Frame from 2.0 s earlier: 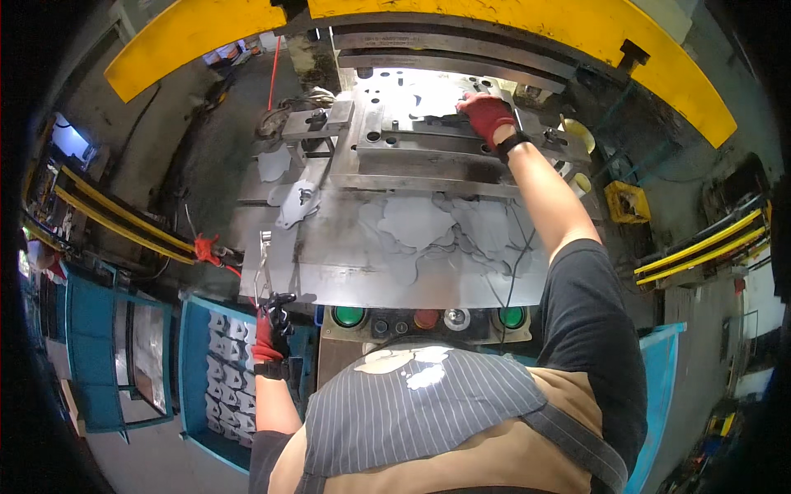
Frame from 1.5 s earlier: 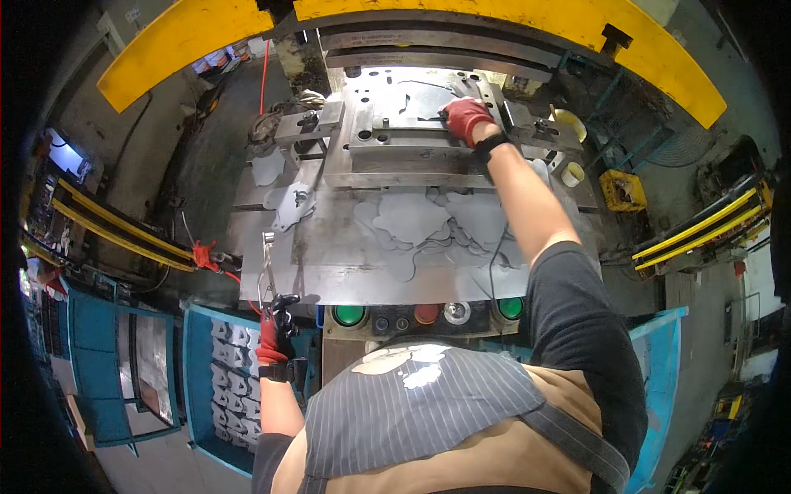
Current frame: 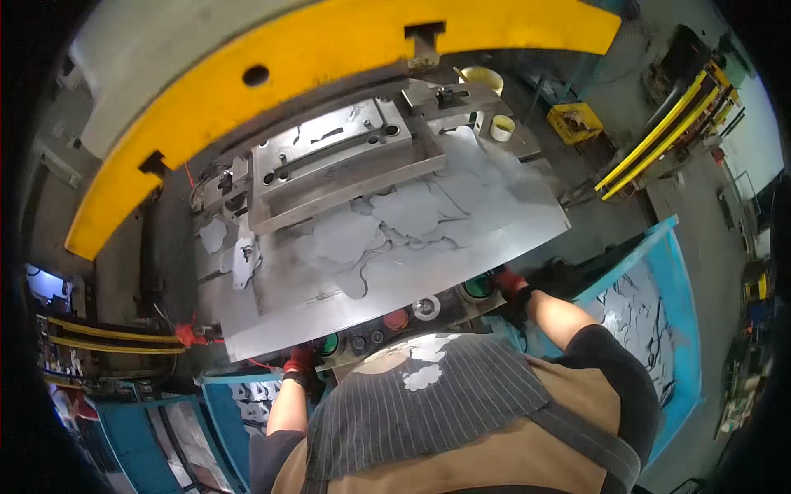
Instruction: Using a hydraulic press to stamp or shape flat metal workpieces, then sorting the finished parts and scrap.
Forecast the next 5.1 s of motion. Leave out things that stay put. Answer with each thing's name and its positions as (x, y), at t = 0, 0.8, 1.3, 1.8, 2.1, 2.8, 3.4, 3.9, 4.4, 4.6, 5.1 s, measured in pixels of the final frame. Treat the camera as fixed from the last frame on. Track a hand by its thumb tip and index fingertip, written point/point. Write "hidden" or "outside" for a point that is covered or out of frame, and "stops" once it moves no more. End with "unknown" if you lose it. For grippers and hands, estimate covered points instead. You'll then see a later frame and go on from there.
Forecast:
metal gripping pliers: hidden (285, 377) (256, 409) (279, 155) (311, 134) (215, 283) (242, 276) (240, 311) (227, 357) (232, 321) (267, 393)
flat contoured steel workpiece: (321, 130) (321, 130) (321, 130) (321, 130) (325, 116) (216, 252) (253, 254) (246, 258) stops
flat contoured steel workpiece: hidden hidden (459, 182) (478, 193) (489, 223) (500, 216) (508, 215) (330, 111) (319, 120) (324, 117) (327, 116)
left hand: (317, 341)/(315, 327) (284, 381)/(291, 376) (278, 416)/(278, 415) (282, 193)/(278, 187) (311, 158)/(301, 157) (231, 312)/(227, 314) (251, 295)/(258, 295) (259, 331)/(265, 324) (252, 370)/(256, 363) (263, 343)/(262, 333) (279, 390)/(286, 388)
right hand: (488, 271)/(487, 266) (504, 202)/(500, 185) (454, 166)/(464, 154) (492, 186)/(501, 172) (508, 235)/(507, 228) (510, 240)/(510, 231) (533, 233)/(536, 214) (356, 112)/(349, 106) (335, 106)/(347, 80) (343, 119)/(343, 102) (551, 264)/(550, 255)

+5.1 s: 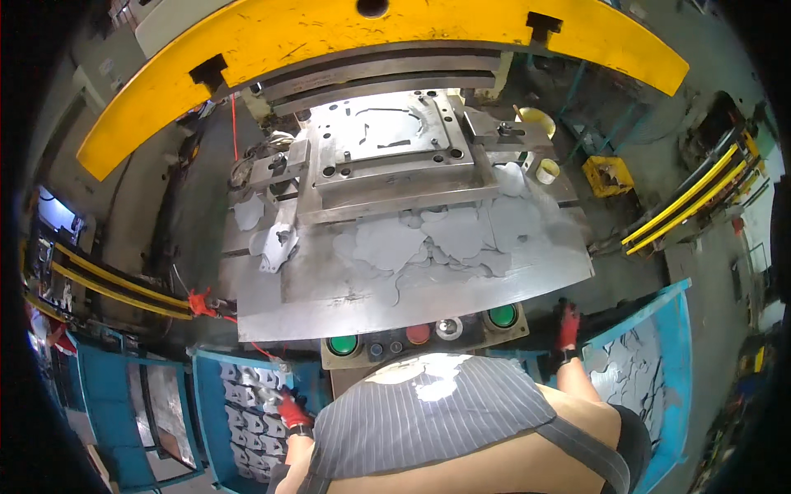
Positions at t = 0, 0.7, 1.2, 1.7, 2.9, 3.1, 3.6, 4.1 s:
metal gripping pliers: (267, 383) hidden hidden hidden (375, 138) (355, 131) (265, 276) (283, 259)
flat contoured steel workpiece: (387, 127) (387, 127) (387, 127) (387, 127) (390, 126) (386, 113) (273, 245) (285, 242)
flat contoured steel workpiece: hidden hidden hidden (509, 223) (522, 251) (515, 247) (527, 241) (530, 244)
left hand: (280, 382)/(287, 382) (333, 343)/(330, 335) (329, 347)/(329, 338) (293, 384)/(288, 380) (373, 159)/(364, 156) (358, 154)/(350, 155) (278, 311)/(272, 308) (293, 275)/(289, 281)
right hand: (566, 304)/(566, 297) (505, 312)/(507, 305) (500, 314)/(504, 308) (522, 246)/(519, 208) (531, 267)/(533, 261) (529, 262)/(528, 256) (537, 263)/(532, 263) (540, 264)/(536, 261)

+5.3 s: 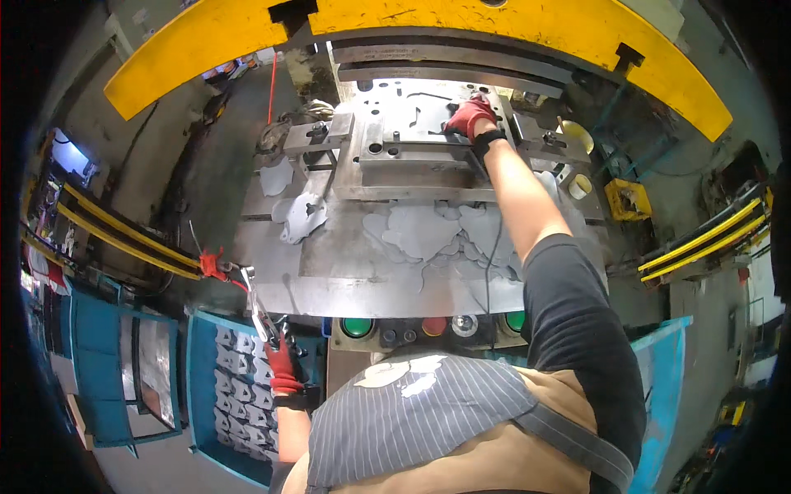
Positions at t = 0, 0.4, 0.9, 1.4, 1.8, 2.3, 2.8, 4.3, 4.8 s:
metal gripping pliers: (257, 306) (271, 274) (290, 336) hidden hidden hidden (236, 349) (427, 121) (329, 191)
flat contoured steel workpiece: (430, 114) (443, 113) (443, 113) (443, 113) (443, 113) (443, 113) (443, 113) (443, 111) (356, 158)
flat contoured steel workpiece: hidden hidden hidden hidden hidden hidden (548, 236) (554, 250) (555, 253)
left hand: (281, 331)/(276, 333) (296, 316)/(286, 310) (301, 343)/(310, 341) (345, 319)/(345, 315) (344, 322)/(342, 313) (305, 348)/(294, 340) (263, 358)/(255, 358) (432, 138)/(419, 133) (337, 223)/(332, 219)
right hand: (450, 124)/(471, 102) (488, 125)/(498, 104) (531, 329)/(531, 318) (518, 319)/(521, 312) (516, 318)/(520, 312) (552, 307)/(556, 299) (536, 243)/(564, 245) (552, 271)/(552, 278) (559, 271)/(551, 266)

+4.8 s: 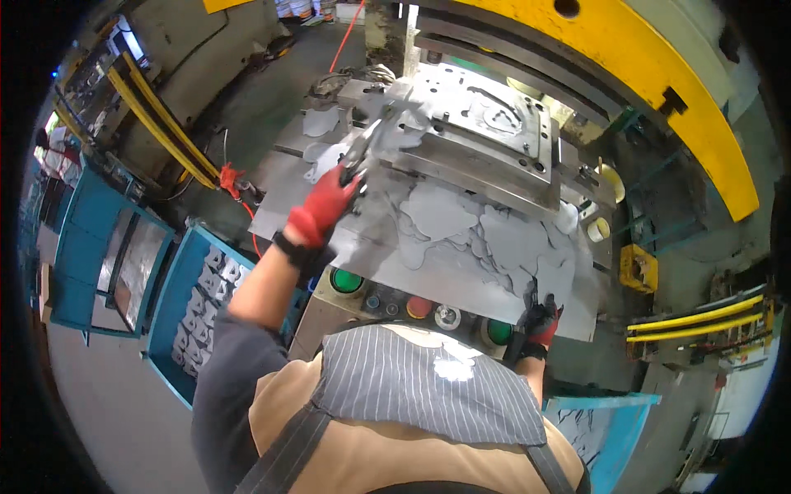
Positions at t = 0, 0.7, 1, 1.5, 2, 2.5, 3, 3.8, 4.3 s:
metal gripping pliers: (363, 144) (322, 178) (294, 167) (291, 212) (288, 211) (226, 280) hidden hidden (273, 275)
flat contoured steel workpiece: (398, 123) (337, 163) stops
flat contoured steel workpiece: (552, 278) (558, 278) (575, 254) (492, 110) (496, 113) (488, 110) stops
left hand: (361, 175)/(358, 171) (323, 192)/(317, 197) (299, 176)/(315, 179) (289, 244)/(291, 246) (289, 241)/(294, 241) (244, 287)/(240, 287) (321, 277)/(326, 268) (331, 291)/(334, 274) (284, 293)/(281, 285)
right hand: (551, 298)/(545, 291) (553, 303)/(553, 297) (590, 290)/(602, 277) (516, 105)/(521, 105) (510, 122)/(529, 105) (580, 308)/(579, 302) (493, 328)/(504, 317) (503, 329)/(509, 323) (571, 240)/(582, 247)

